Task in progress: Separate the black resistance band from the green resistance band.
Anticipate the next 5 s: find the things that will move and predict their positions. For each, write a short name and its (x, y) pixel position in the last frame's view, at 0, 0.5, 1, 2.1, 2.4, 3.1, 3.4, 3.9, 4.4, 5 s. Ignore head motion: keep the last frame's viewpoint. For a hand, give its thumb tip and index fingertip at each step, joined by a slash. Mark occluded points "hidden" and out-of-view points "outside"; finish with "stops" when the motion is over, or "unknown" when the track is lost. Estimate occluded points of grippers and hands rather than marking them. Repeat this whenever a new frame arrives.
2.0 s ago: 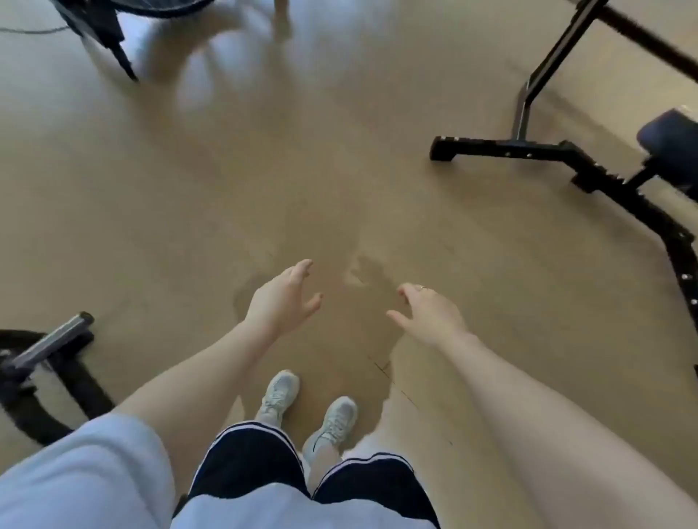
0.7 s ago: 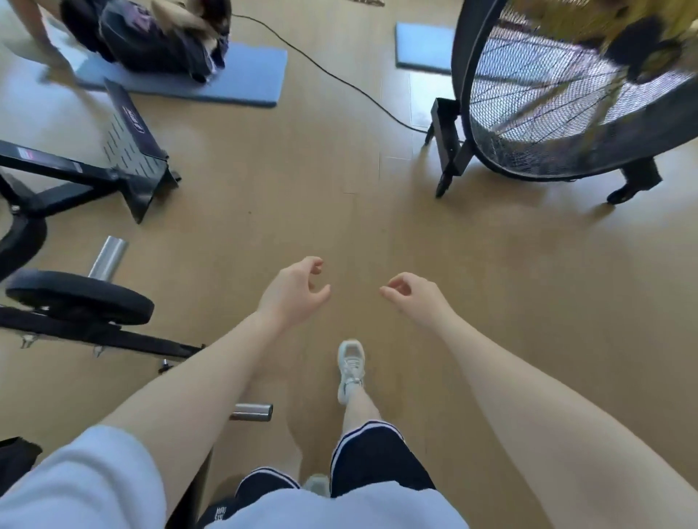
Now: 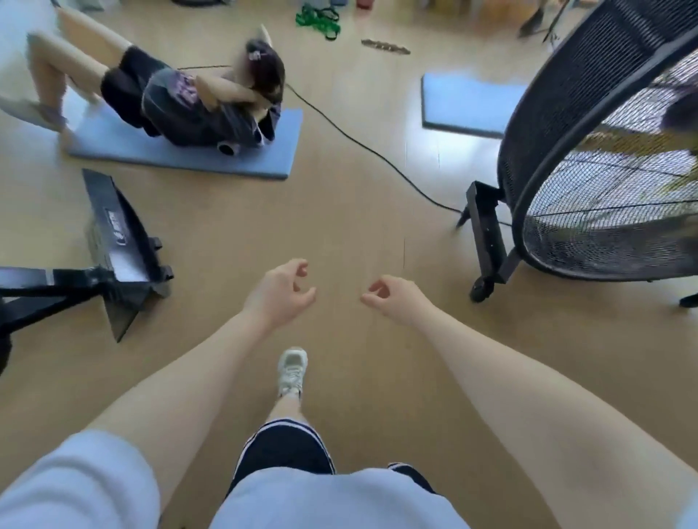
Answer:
left hand: (314, 290)/(307, 264) (383, 95)/(385, 82) (397, 32)/(394, 27) outside outside outside outside outside outside/(305, 1) (310, 8)/(310, 10)
right hand: (359, 295)/(369, 293) (410, 126)/(420, 136) (429, 55)/(435, 64) outside outside outside outside outside (313, 5)/(317, 8) (311, 13)/(315, 14)

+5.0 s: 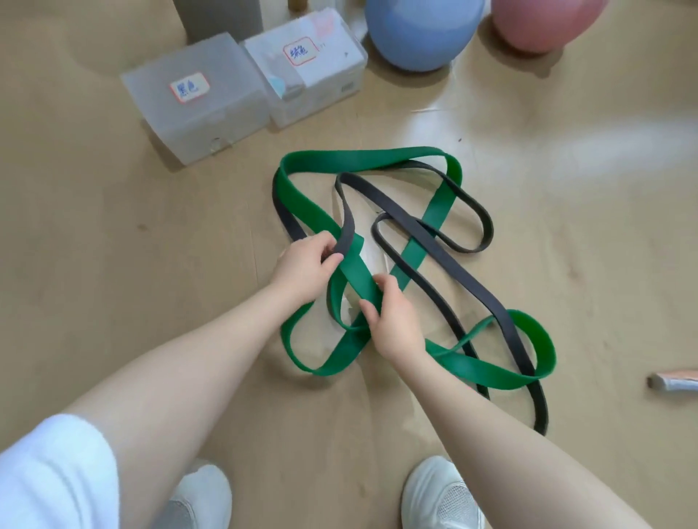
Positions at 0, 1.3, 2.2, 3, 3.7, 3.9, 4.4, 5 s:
green resistance band: (371, 273) (354, 290) (348, 285) (357, 281) (432, 175) (475, 213) (467, 259) (484, 245)
black resistance band: (412, 235) (365, 288) (276, 296) (276, 296) (276, 296) (276, 296) (341, 285) (345, 284)
left hand: (338, 252)/(333, 252) (208, 318)/(215, 317) (306, 369)/(313, 275) (318, 314)/(346, 254) (311, 234)/(304, 103) (357, 269)/(362, 215) (410, 281)/(415, 258) (390, 293)/(362, 260)
right hand: (360, 295)/(373, 273) (303, 389)/(310, 353) (364, 310)/(374, 306) (309, 339)/(326, 276) (440, 115)/(440, 87) (527, 188)/(550, 169) (533, 232)/(592, 200) (500, 233)/(495, 226)

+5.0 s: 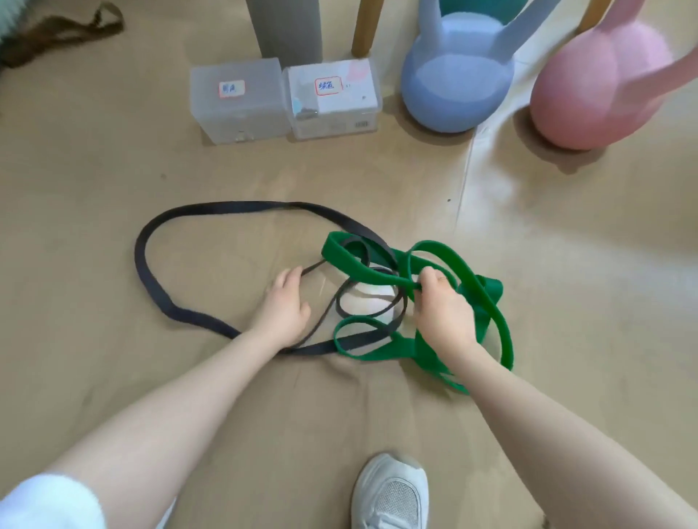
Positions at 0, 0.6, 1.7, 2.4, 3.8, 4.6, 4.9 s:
green resistance band: (436, 305) (435, 323) (409, 329) (397, 338) (408, 324) (394, 328) (398, 325)
black resistance band: (278, 278) (269, 279) (262, 288) (270, 292) (264, 255) (253, 237) (244, 241)
left hand: (303, 300)/(297, 263) (333, 285)/(327, 266) (301, 296)/(298, 286) (282, 303)/(282, 295) (272, 246)/(272, 244) (235, 223)/(213, 212) (298, 288)/(302, 237)
right hand: (426, 291)/(424, 283) (370, 285)/(368, 246) (324, 320)/(316, 300) (343, 323)/(350, 311) (364, 281)/(365, 278) (326, 334)/(329, 313) (342, 347)/(338, 310)

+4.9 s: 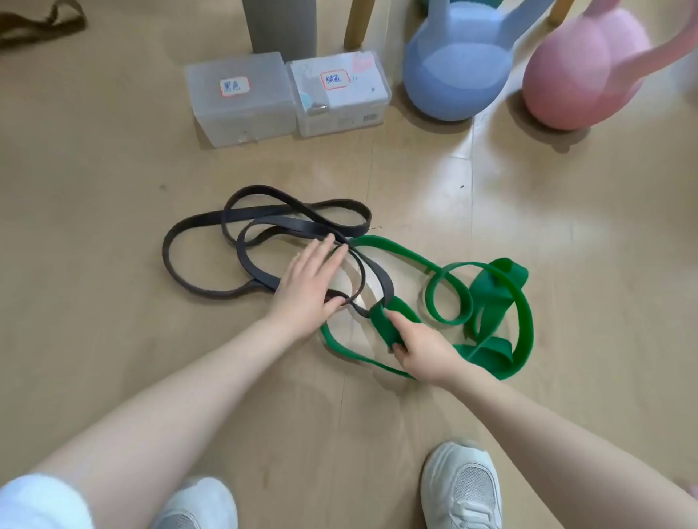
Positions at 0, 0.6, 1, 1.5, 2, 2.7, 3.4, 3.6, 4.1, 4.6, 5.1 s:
green resistance band: (447, 311) (428, 312) (395, 309) (417, 305) (411, 294) (357, 305) (376, 305) (392, 310) (376, 358) (364, 335) (344, 338)
black resistance band: (278, 245) (272, 245) (269, 244) (260, 242) (265, 236) (271, 244) (261, 246) (264, 244) (267, 251) (262, 248) (253, 242)
left hand: (342, 288)/(341, 235) (309, 228)/(310, 227) (234, 218)/(237, 226) (326, 271)/(364, 251) (323, 249)/(322, 252) (249, 250)/(251, 253) (329, 314)/(327, 293) (316, 330)/(322, 304) (317, 302)/(328, 296) (291, 292)/(299, 281) (270, 321)/(264, 310)
right hand: (394, 341)/(380, 305) (378, 308)/(372, 301) (426, 339)/(436, 332) (337, 312)/(351, 309) (357, 315)/(356, 313) (320, 375)/(325, 371) (425, 261)/(431, 243) (463, 279)/(476, 229) (420, 320)/(434, 324) (438, 260)/(430, 255) (332, 292)/(307, 273)

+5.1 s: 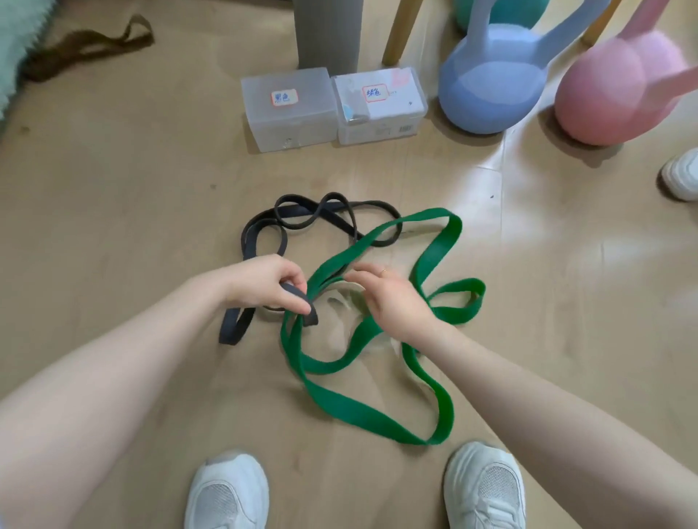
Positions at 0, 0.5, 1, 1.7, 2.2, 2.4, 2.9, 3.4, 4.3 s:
green resistance band: (376, 333) (383, 334) (416, 298) (423, 315) (416, 312) (412, 277) (431, 279) (440, 296) (407, 243)
black resistance band: (300, 238) (269, 248) (316, 236) (327, 244) (321, 243) (311, 236) (334, 254) (331, 255) (346, 199)
left hand: (311, 310)/(307, 301) (244, 355)/(246, 352) (258, 314)/(268, 320) (352, 300)/(350, 282) (352, 284)/(341, 280) (358, 268)/(363, 258) (308, 304)/(308, 300) (375, 283)/(369, 277) (320, 201)/(317, 204)
right hand: (367, 288)/(344, 270) (305, 297)/(285, 289) (480, 231)/(473, 219) (381, 275)/(361, 251) (395, 242)/(390, 244) (415, 228)/(406, 223) (458, 257)/(457, 257) (386, 258)/(356, 241) (444, 115)/(425, 101)

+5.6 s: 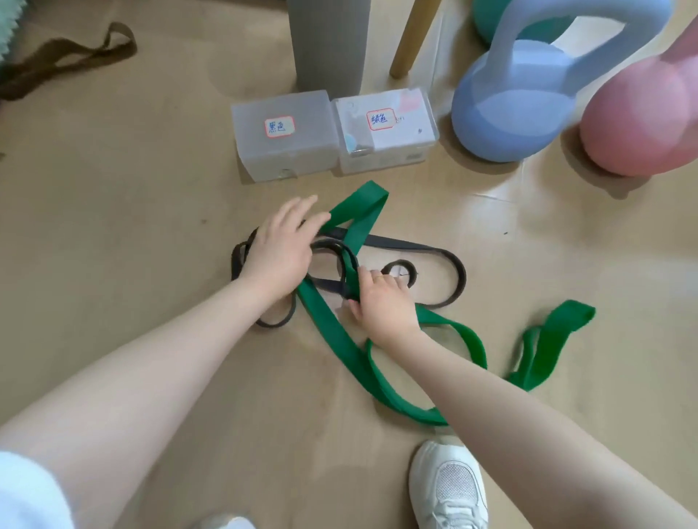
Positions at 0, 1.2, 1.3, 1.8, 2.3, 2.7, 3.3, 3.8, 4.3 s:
green resistance band: (409, 338) (402, 353) (402, 353) (402, 353) (406, 339) (428, 333) (434, 357) (445, 364) (530, 292)
black resistance band: (344, 270) (343, 272) (340, 268) (280, 255) (251, 250) (254, 251) (252, 264) stops
left hand: (299, 237)/(322, 203) (259, 262)/(264, 261) (264, 252)/(269, 242) (263, 247)/(228, 199) (287, 254)/(289, 225) (262, 240)/(264, 226) (355, 314)/(347, 283) (388, 345)/(375, 319) (549, 246)/(549, 226)
right hand: (350, 295)/(363, 275) (405, 258)/(424, 261) (398, 239)/(405, 255) (273, 215)/(261, 197) (336, 269)/(344, 255) (427, 244)/(417, 253) (443, 410)/(459, 310) (500, 392)/(491, 374) (579, 291)/(588, 260)

